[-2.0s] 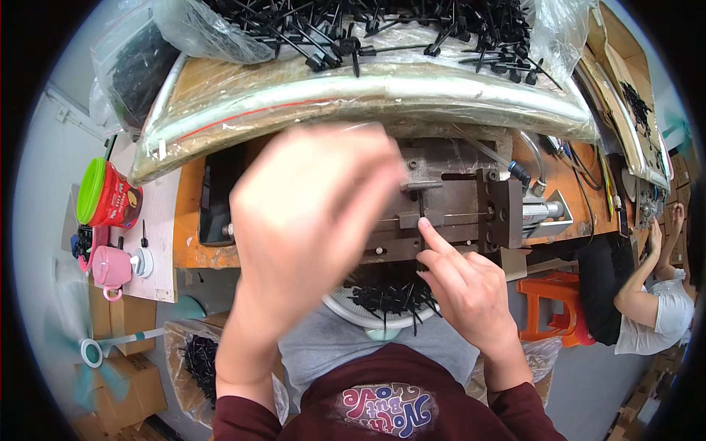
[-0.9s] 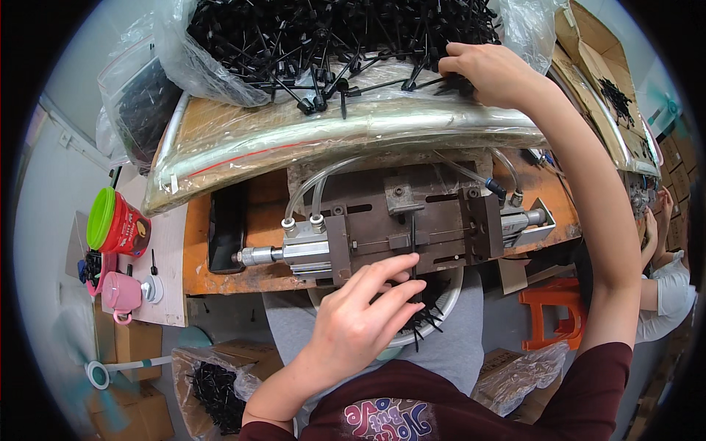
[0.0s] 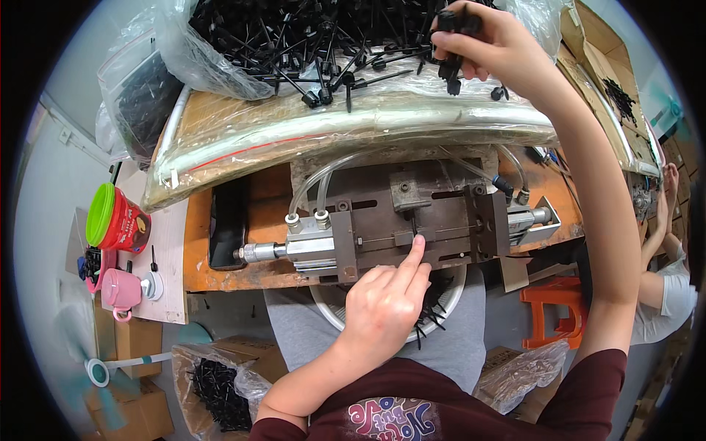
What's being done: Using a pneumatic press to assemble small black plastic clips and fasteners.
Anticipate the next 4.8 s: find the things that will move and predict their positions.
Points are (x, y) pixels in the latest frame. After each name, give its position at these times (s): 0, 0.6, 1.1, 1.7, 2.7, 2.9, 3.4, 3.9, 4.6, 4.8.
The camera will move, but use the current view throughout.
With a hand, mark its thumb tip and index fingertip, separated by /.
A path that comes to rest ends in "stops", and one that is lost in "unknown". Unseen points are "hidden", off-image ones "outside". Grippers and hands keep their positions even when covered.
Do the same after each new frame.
bunch of black plastic pins: (453, 44) (464, 270) (489, 296) (496, 296) (529, 274) (515, 283) (468, 288) (511, 283) hidden hidden
black plastic pin with round head: hidden hidden hidden hidden hidden hidden hidden hidden (463, 315) (430, 264)
left hand: (423, 286)/(423, 270) (439, 320)/(443, 280) (420, 297)/(423, 277) (431, 313)/(436, 283) (419, 292)/(421, 274) (422, 287)/(422, 267) (445, 336)/(452, 308) (421, 287)/(423, 267) (437, 352)/(451, 321) (420, 331)/(435, 303)
right hand: (433, 51)/(443, 46) (446, 299)/(443, 276) (479, 290)/(472, 293) (509, 276)/(491, 288) (506, 272)/(517, 257) (494, 280)/(506, 271) (463, 304)/(457, 280) (489, 279)/(501, 269) (470, 306)/(477, 238) (483, 292)/(493, 231)

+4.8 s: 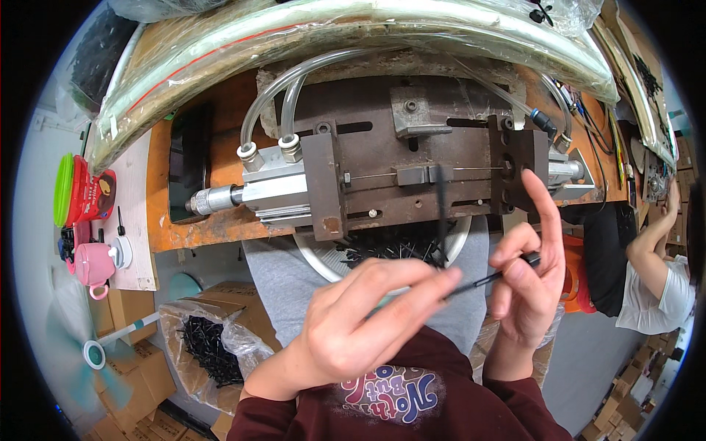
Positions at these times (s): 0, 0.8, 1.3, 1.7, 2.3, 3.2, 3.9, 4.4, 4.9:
black plastic pin with round head: (442, 218) (426, 168) (426, 169) hidden hidden hidden hidden hidden hidden
black plastic pin with round head: (494, 277) (528, 227) (537, 240) (490, 237) (429, 171) hidden hidden hidden hidden
bunch of black plastic pins: hidden hidden hidden hidden hidden hidden outside (584, 103) (522, 255)
left hand: (425, 305)/(449, 276) (422, 247)/(429, 220) (420, 244)/(428, 219) (412, 306)/(425, 285) (415, 319)/(420, 301) (423, 331)/(432, 305) (423, 335)/(428, 312) (444, 245)/(441, 198) (435, 279)/(444, 241)
right hand: (511, 264)/(522, 181) (575, 273)/(548, 205) (517, 294)/(550, 238) (458, 269)/(486, 246) (433, 237)/(434, 221) outside outside (550, 121)/(543, 85) (480, 254)/(483, 234)

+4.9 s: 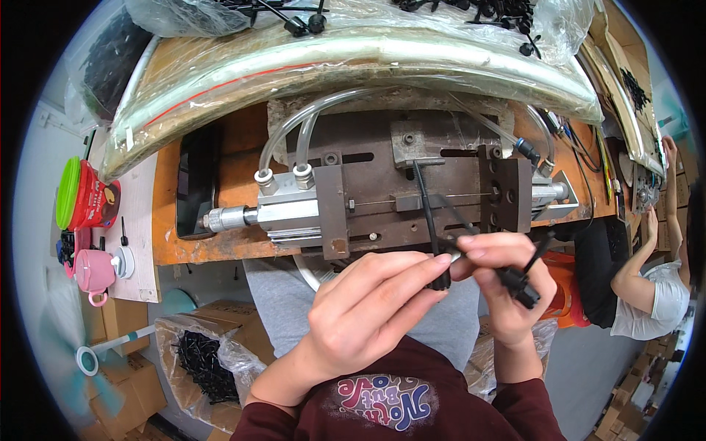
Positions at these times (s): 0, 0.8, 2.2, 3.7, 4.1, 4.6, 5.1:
bunch of black plastic pins: (507, 270) (525, 276) (495, 284) hidden hidden hidden hidden
black plastic pin with round head: (430, 226) (423, 197) hidden hidden hidden hidden hidden
black plastic pin with round head: hidden hidden hidden (436, 249) (422, 208) (420, 196) hidden
black plastic pin with round head: hidden hidden hidden (482, 281) (523, 274) (511, 286) (415, 210)
left hand: (429, 294)/(437, 259) (423, 274)/(428, 246) (467, 337)/(466, 287) (445, 308)/(457, 283) (416, 274)/(424, 249) (425, 274)/(430, 245) (418, 289)/(427, 260)
right hand: (470, 271)/(472, 253) (491, 269)/(502, 253) (473, 267)/(484, 240) (460, 287)/(448, 243) (518, 275)/(484, 279) (501, 290)/(478, 272) (487, 61)/(478, 33)

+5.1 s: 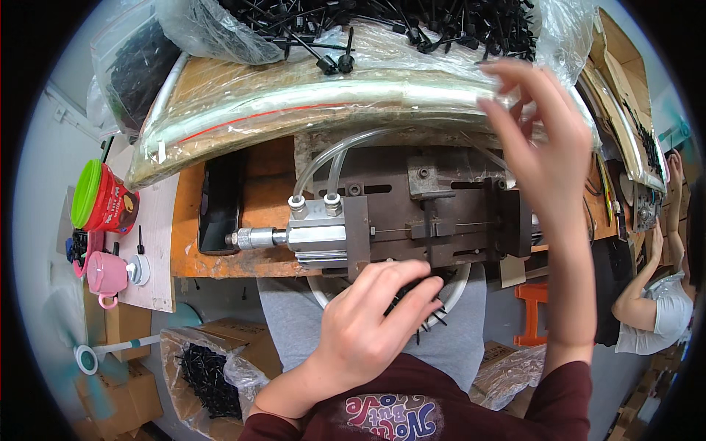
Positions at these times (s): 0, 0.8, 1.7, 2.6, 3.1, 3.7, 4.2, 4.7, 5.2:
black plastic pin with round head: (428, 237) (435, 222) hidden hidden hidden hidden hidden hidden hidden
bunch of black plastic pins: hidden (418, 44) (466, 273) (510, 290) (520, 271) (505, 277) hidden hidden hidden
black plastic pin with round head: hidden hidden (437, 260) (434, 242) hidden hidden hidden hidden hidden
black plastic pin with round head: hidden hidden hidden hidden hidden hidden (543, 259) (494, 272) (432, 233)
left hand: (429, 309)/(439, 282) (436, 285)/(436, 268) (432, 316)/(435, 284) (457, 338)/(471, 301) (430, 292)/(434, 272) (462, 342)/(470, 306) (428, 299)/(432, 278) (429, 288)/(432, 269) (416, 359)/(418, 343)
right hand: (494, 102)/(487, 77) (432, 47)/(418, 36) (464, 289)/(469, 268) (495, 287)/(499, 273) (529, 272)/(524, 247) (518, 273)/(503, 267) (570, 282)/(545, 235) (474, 318)/(495, 287) (441, 292)/(442, 276)

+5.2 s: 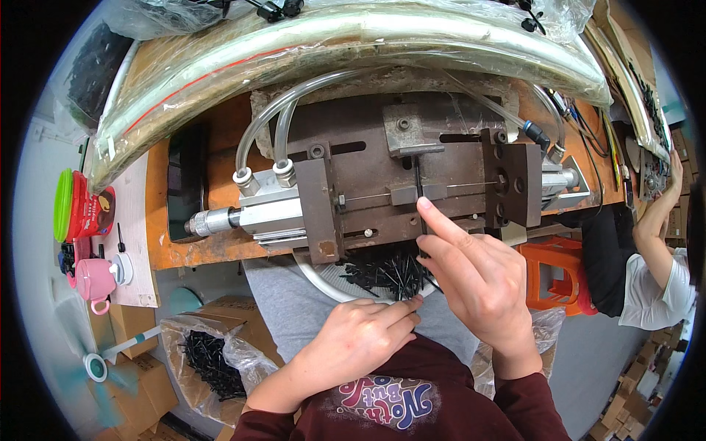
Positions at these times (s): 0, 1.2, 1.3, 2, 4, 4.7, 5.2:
white round plastic basket: (379, 265) (376, 227) (374, 229) (375, 224) (380, 261) stops
left hand: (411, 337)/(412, 321) (346, 298)/(355, 287) (347, 298)/(355, 287) (351, 289)/(359, 275) outside (408, 341)/(403, 358) (412, 337)/(412, 332)
right hand: (434, 265)/(435, 247) (375, 264)/(377, 257) (378, 262)/(379, 256) (361, 260)/(358, 242) (419, 141)/(414, 50) (238, 5)/outside outside

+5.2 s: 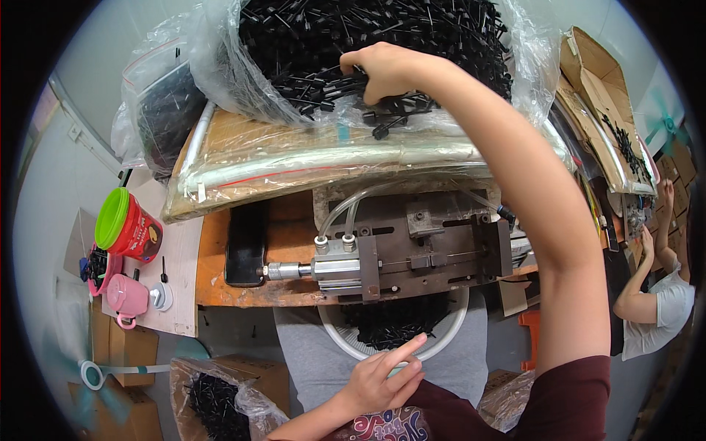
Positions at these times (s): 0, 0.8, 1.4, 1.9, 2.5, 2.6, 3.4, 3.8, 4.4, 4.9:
black plastic pin with round head: hidden hidden (495, 70) (425, 290) (428, 263) (423, 262) (424, 256) hidden hidden hidden
bunch of black plastic pins: hidden hidden hidden hidden hidden (401, 103) (515, 62) (523, 91) (478, 255) (516, 251)
black plastic pin with round head: hidden hidden hidden hidden hidden hidden hidden hidden (455, 249) (427, 262)
left hand: (422, 372)/(423, 358) (429, 374)/(442, 356) (422, 367)/(436, 347) (421, 325)/(422, 291) (430, 312)/(431, 298) (429, 310)/(430, 296) (431, 306)/(431, 291) (452, 292)/(448, 243) (453, 300)/(455, 277) (428, 312)/(432, 294)
right hand: (374, 99)/(349, 74) (465, 106)/(444, 74) (501, 82)/(496, 73) (458, 268)/(449, 248) (423, 109)/(421, 100) (424, 111)/(424, 98) (517, 59)/(513, 57) (515, 87)/(506, 80) (481, 251)/(489, 243) (534, 249)/(534, 245)

